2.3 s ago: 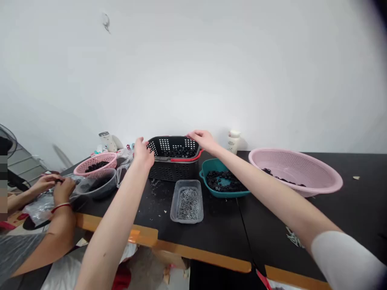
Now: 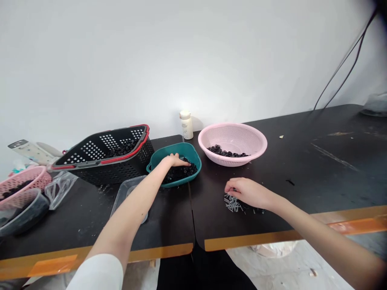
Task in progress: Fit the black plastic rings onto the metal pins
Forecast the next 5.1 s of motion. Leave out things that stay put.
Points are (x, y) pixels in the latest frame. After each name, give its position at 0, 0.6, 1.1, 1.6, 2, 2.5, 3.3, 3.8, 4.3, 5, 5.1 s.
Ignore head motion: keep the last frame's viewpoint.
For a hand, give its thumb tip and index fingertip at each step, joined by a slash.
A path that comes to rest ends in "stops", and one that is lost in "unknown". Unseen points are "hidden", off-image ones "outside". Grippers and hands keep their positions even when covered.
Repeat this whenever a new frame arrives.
small black plastic ring: hidden hidden hidden hidden hidden hidden hidden hidden (173, 172) (175, 220) (174, 220)
left hand: (183, 164)/(180, 160) (180, 171)/(178, 169) (182, 176)/(179, 177) (196, 167)/(194, 166) (183, 173)/(189, 170) (179, 182)/(183, 179) (178, 176)/(177, 180) (179, 179)/(178, 177) (172, 168)/(171, 167) (176, 223)/(181, 218) (176, 223)/(180, 217)
right hand: (229, 191)/(228, 195) (199, 186)/(198, 190) (200, 188)/(198, 192) (198, 186)/(196, 190) (203, 187)/(201, 190) (213, 204)/(212, 207) (209, 216)/(206, 218) (192, 189)/(193, 189) (178, 172)/(180, 173) (197, 204)/(194, 203) (198, 205)/(195, 204)

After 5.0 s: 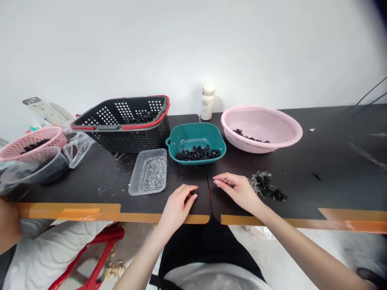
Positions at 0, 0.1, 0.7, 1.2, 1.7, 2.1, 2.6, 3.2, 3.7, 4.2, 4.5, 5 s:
small black plastic ring: (193, 193) (192, 192) (186, 196) (189, 195) (189, 190) (203, 188) (201, 190) (199, 186) (200, 187) (203, 192) stops
metal pin: hidden hidden hidden hidden (216, 147) (205, 185) (203, 190) (201, 186) (202, 187) (206, 191) (203, 192) hidden
round black plastic cap: hidden hidden hidden hidden hidden hidden hidden (260, 177) (261, 183) (231, 186) (206, 190) (206, 193)
left hand: (195, 195)/(199, 191) (194, 195)/(198, 191) (193, 195)/(196, 194) (193, 196)/(196, 194) (191, 193)/(194, 188) (205, 191)/(203, 188) (203, 194)/(201, 191) (199, 187)/(199, 181) (200, 188)/(200, 183) (203, 194)/(203, 190) (202, 196)/(202, 190) (205, 197)/(203, 192)

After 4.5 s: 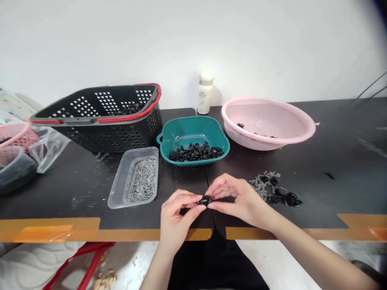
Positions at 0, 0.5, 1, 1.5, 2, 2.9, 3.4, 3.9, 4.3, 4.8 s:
small black plastic ring: (202, 201) (205, 203) (206, 205) (206, 206) (207, 207) (206, 216) (205, 211) stops
round black plastic cap: (207, 200) (208, 202) (208, 204) (209, 205) (209, 205) (208, 215) (207, 210) stops
left hand: (203, 207)/(203, 200) (206, 207)/(204, 201) (207, 209)/(203, 207) (208, 210)/(202, 208) (209, 210)/(203, 208) (222, 221)/(206, 210) (212, 209)/(210, 203) (215, 214)/(213, 196) (213, 211)/(213, 193) (212, 210)/(210, 202)
right hand: (209, 208)/(210, 195) (211, 210)/(211, 197) (211, 212)/(215, 201) (212, 212)/(217, 204) (211, 213)/(218, 206) (212, 220)/(214, 205) (210, 213)/(208, 207) (208, 212)/(213, 207) (210, 210)/(209, 205) (210, 211)/(208, 205)

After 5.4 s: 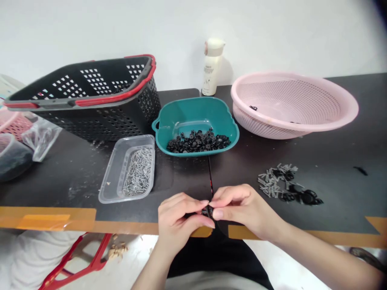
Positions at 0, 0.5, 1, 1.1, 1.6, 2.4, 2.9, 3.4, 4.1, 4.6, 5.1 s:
small black plastic ring: (207, 212) (208, 215) (211, 219) (211, 222) (212, 213) (195, 191) (188, 181) stops
round black plastic cap: (210, 212) (210, 215) (212, 219) (213, 222) (214, 213) (196, 191) (188, 181) stops
small black plastic ring: hidden hidden hidden hidden hidden hidden hidden hidden hidden (188, 127) (224, 189)
metal pin: hidden hidden hidden hidden hidden hidden (252, 161) (257, 160) (245, 158) (232, 160) (233, 191)
left hand: (217, 214)/(210, 209) (216, 222)/(211, 208) (220, 228)/(214, 214) (220, 230)/(213, 214) (214, 215)/(214, 204) (189, 187)/(191, 180) (196, 133)/(199, 128) (203, 128)/(203, 127) (186, 134)/(189, 134) (195, 131)/(194, 126) (225, 171)/(227, 188)
right hand: (212, 219)/(214, 209) (210, 222)/(210, 226) (212, 229)/(212, 237) (212, 230)/(210, 234) (211, 222)/(211, 219) (264, 173)/(264, 176) (255, 161)/(250, 162) (261, 161)/(253, 160) (248, 157)/(245, 158) (235, 160)/(232, 159) (239, 191)/(237, 193)

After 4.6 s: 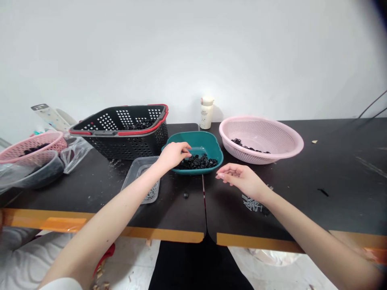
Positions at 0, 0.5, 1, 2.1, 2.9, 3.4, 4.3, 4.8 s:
small black plastic ring: (188, 151) (209, 192) (207, 197) (196, 202) (198, 201) (205, 195) stops
metal pin: (217, 176) (213, 193) (209, 195) (197, 201) (200, 200) hidden hidden hidden
round black plastic cap: hidden hidden hidden (255, 189) (207, 191) (207, 193) (208, 195) (209, 196)
left hand: (192, 155)/(192, 151) (208, 179)/(212, 194) (204, 188)/(206, 199) (195, 196)/(198, 204) (203, 204)/(197, 200) (209, 199)/(205, 194) (211, 198)/(205, 198) (210, 201)/(208, 189)
right hand: (218, 175)/(218, 176) (218, 194)/(215, 193) (213, 194)/(211, 197) (256, 189)/(254, 188) (209, 195)/(210, 187) (209, 194)/(211, 190) (209, 195)/(210, 194) (209, 197)/(205, 193)

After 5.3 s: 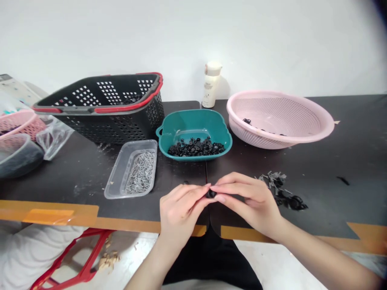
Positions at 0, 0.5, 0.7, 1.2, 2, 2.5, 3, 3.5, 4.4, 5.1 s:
small black plastic ring: (210, 194) (211, 195) (211, 196) (212, 196) (215, 208) (217, 202) (218, 208) (210, 210) (198, 201) (181, 190)
round black plastic cap: (212, 194) (214, 195) (214, 196) (214, 195) (216, 208) (219, 202) (220, 208) (212, 210) (200, 201) (181, 190)
left hand: (210, 195)/(212, 189) (213, 199)/(215, 190) (213, 199)/(214, 188) (214, 197)/(215, 185) (221, 208)/(223, 197) (223, 204)/(221, 190) (229, 212)/(223, 202) (217, 212)/(217, 201) (187, 193)/(186, 185) (194, 138)/(190, 140)
right hand: (217, 197)/(208, 190) (222, 198)/(209, 189) (217, 199)/(211, 192) (216, 192)/(217, 189) (218, 205)/(227, 198) (221, 203)/(214, 211) (223, 212)/(226, 214) (211, 212)/(206, 215) (200, 206)/(195, 203) (267, 168)/(262, 167)

